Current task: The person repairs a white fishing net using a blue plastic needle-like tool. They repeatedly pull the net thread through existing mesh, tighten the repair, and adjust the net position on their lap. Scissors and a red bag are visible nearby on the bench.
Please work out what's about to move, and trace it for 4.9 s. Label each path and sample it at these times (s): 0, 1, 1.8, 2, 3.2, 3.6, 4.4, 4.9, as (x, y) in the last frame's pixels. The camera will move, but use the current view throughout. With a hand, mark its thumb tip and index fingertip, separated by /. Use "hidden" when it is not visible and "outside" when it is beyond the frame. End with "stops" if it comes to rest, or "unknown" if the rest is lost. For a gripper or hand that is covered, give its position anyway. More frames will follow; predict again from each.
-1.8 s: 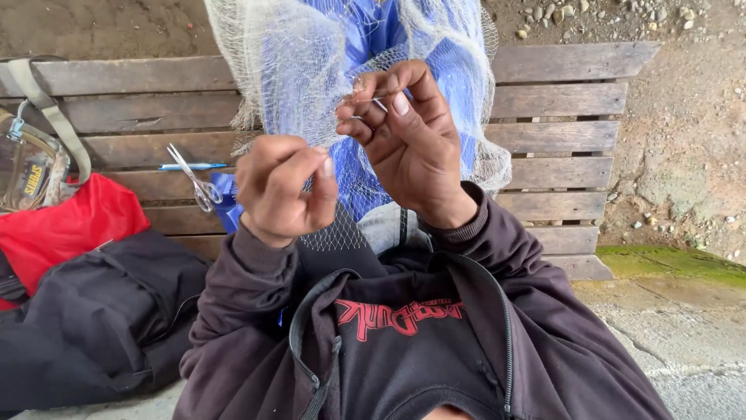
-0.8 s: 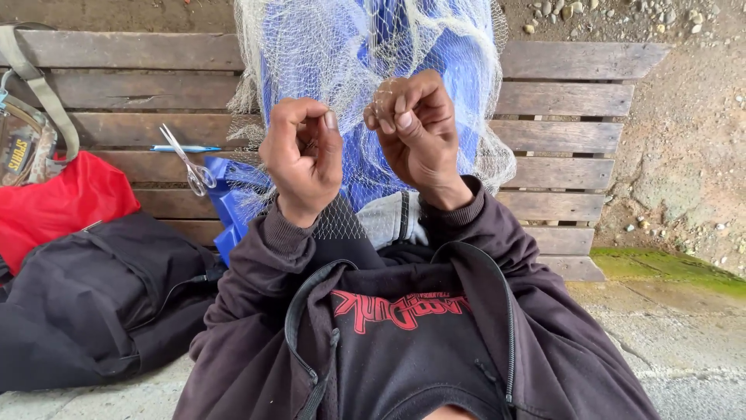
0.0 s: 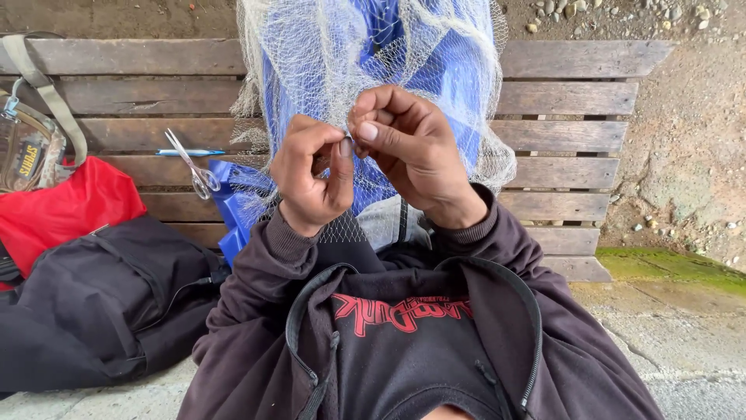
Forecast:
white fishing net: (350, 68) (391, 46) (383, 32) (379, 41) (363, 44) (381, 43) (374, 53) (418, 56)
blue plastic netting needle with thread: hidden hidden hidden hidden (545, 214) (399, 259) (423, 205) (479, 208)
left hand: (343, 141)/(339, 136) (349, 113)/(345, 105) (337, 93)/(339, 97) (319, 133)/(315, 134) (541, 136)/(527, 142) (409, 331)/(431, 256) (460, 219)/(475, 209) (515, 221)/(517, 218)
right hand: (362, 127)/(358, 112) (387, 125)/(390, 128) (362, 105)/(353, 103) (353, 105)/(338, 105) (384, 84)/(366, 71) (354, 105)/(341, 92) (440, 91)/(432, 88) (539, 89)/(534, 86)

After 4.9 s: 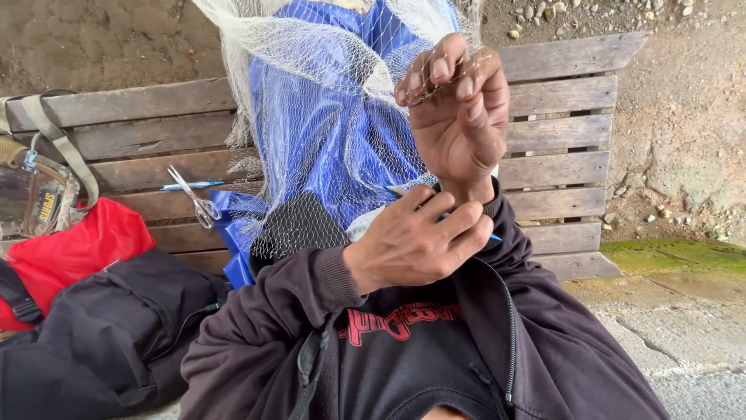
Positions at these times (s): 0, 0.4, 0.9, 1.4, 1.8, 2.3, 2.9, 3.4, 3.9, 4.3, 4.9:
white fishing net: (356, 82) (363, 80) (348, 80) (348, 76) (352, 81) (342, 88) (340, 91) (339, 90) (346, 89) (353, 85) (363, 55)
blue plastic netting needle with thread: (443, 215) (422, 220) (433, 241) (387, 185) (378, 185) (413, 228) (433, 233) (436, 230) (429, 231) (371, 239) (348, 106)
left hand: (477, 224)/(480, 221) (441, 227)/(455, 226) (453, 246)/(473, 247) (387, 191)/(413, 191) (377, 186)/(400, 192) (443, 234)/(451, 231) (467, 240)/(475, 235) (475, 235)/(480, 231) (464, 239)/(470, 234) (376, 250)/(411, 251) (408, 88)/(426, 95)
right hand: (469, 99)/(465, 97) (480, 125)/(482, 119) (518, 88)/(531, 80) (566, 95)/(612, 102) (574, 167)/(627, 166) (412, 109)/(421, 64) (423, 114)/(451, 71) (443, 92)/(465, 65) (464, 90)/(506, 48) (457, 99)/(511, 23) (450, 119)/(518, 32)

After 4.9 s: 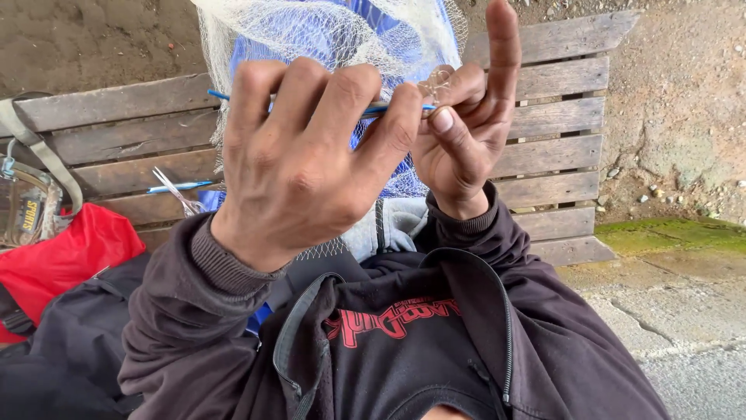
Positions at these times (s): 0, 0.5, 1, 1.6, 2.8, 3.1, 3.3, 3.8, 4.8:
white fishing net: (344, 47) (352, 43) (332, 38) (243, 41) (328, 54) (314, 31) (314, 23) (317, 25) (320, 112)
blue plastic netting needle with thread: (326, 105) (332, 106) (381, 108) hidden (270, 112) (247, 108) (236, 80) (256, 80) (250, 76)
left hand: (390, 83)/(410, 90) (375, 84)/(402, 83) (437, 151)/(446, 78) (443, 51)/(427, 40) (341, 85)/(324, 61) (304, 62)/(319, 63) (303, 34)/(313, 47) (313, 32)/(320, 55) (332, 40)/(333, 61)
right hand: (439, 111)/(508, 15) (424, 112)/(500, 15) (422, 127)/outside (432, 75)/outside (342, 93)/outside (334, 81)/(341, 55) (337, 74)/(337, 52) outside (376, 3)/outside

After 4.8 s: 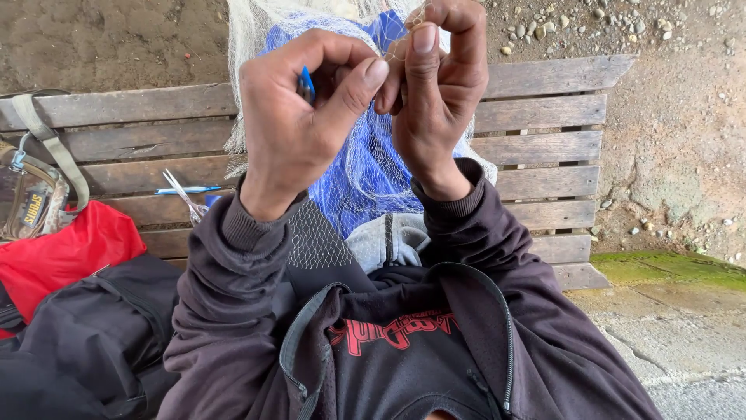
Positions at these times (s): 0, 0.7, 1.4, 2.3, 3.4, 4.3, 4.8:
white fishing net: (364, 123) (362, 128) (368, 127) (361, 123) (366, 140) (370, 132) (364, 137)
blue plastic netting needle with thread: (307, 86) (302, 94) (301, 98) (300, 117) (322, 76) (322, 86) (332, 96)
left hand: (385, 61)/(380, 79) (375, 68)/(372, 78) (355, 68)/(356, 82) (335, 72)/(338, 77) (360, 55)/(383, 35) (354, 71)/(352, 94) (370, 84)/(377, 98)
right hand: (425, 32)/(417, 22) (429, 39)/(420, 36) (370, 42)/(373, 58) (377, 56)/(377, 62) (415, 61)/(413, 67) (409, 58)/(409, 66) (402, 64)/(403, 68)

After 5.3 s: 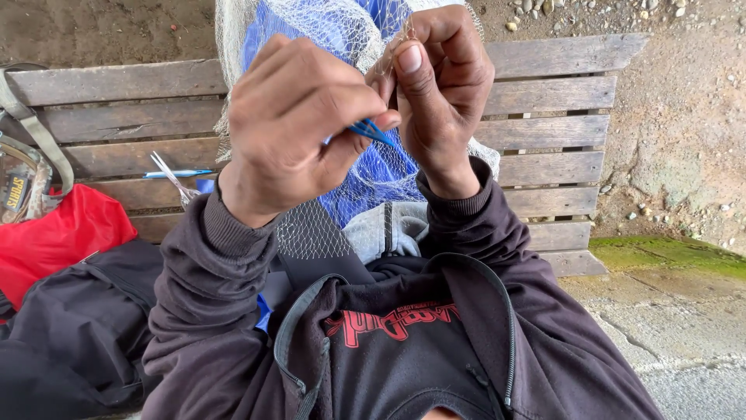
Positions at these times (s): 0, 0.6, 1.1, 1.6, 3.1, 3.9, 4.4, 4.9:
white fishing net: (344, 52) (356, 60) (355, 60) (363, 71) (366, 53) (354, 75) stops
blue plastic netting needle with thread: (353, 126) (362, 160) (336, 136) (329, 94) (336, 136) (379, 179) (399, 183) (390, 181)
left hand: (370, 93)/(385, 106) (390, 145)/(382, 142) (421, 153)/(370, 104) (412, 153)/(334, 19) (380, 96)/(375, 93) (406, 138)/(404, 129) (418, 170)/(422, 147) (415, 148)/(418, 145)
right hand: (409, 51)/(408, 54) (411, 81)/(413, 82) (418, 65)/(420, 66) (418, 62)/(418, 61) (417, 59)/(416, 57) (416, 94)/(417, 57) (421, 110)/(425, 71) (415, 102)/(418, 40)

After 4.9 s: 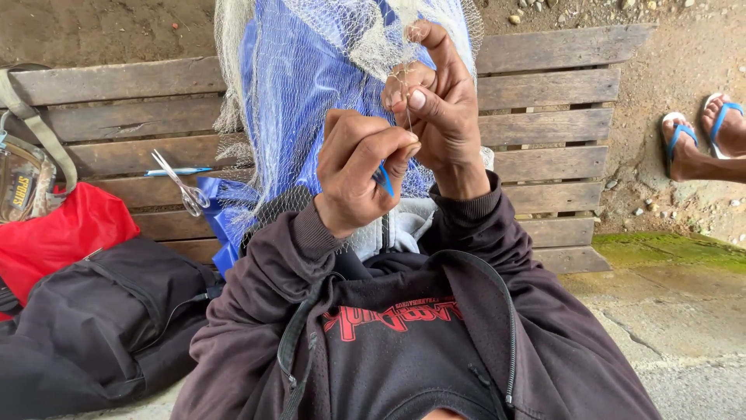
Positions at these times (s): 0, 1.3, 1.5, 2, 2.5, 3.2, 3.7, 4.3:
white fishing net: (347, 72) (344, 79) (349, 78) (344, 80) (337, 80) (359, 86) (347, 79) (348, 80)
blue plastic netting needle with thread: (382, 176) hidden hidden (381, 178) (416, 187) (255, 185) (241, 169) (358, 172)
left hand: (407, 142)/(411, 139) (377, 151)/(386, 121) (367, 141)/(384, 111) (381, 167)/(400, 134) (433, 176)/(455, 144) (254, 129)/(289, 146) (236, 122)/(264, 122) (388, 165)/(415, 149)
right hand: (409, 95)/(412, 33) (378, 104)/(399, 54) (393, 101)/(408, 56) (400, 114)/(428, 53) (458, 89)/(521, 105) (526, 210)/(528, 254) (460, 132)/(497, 154) (515, 142)/(530, 183)

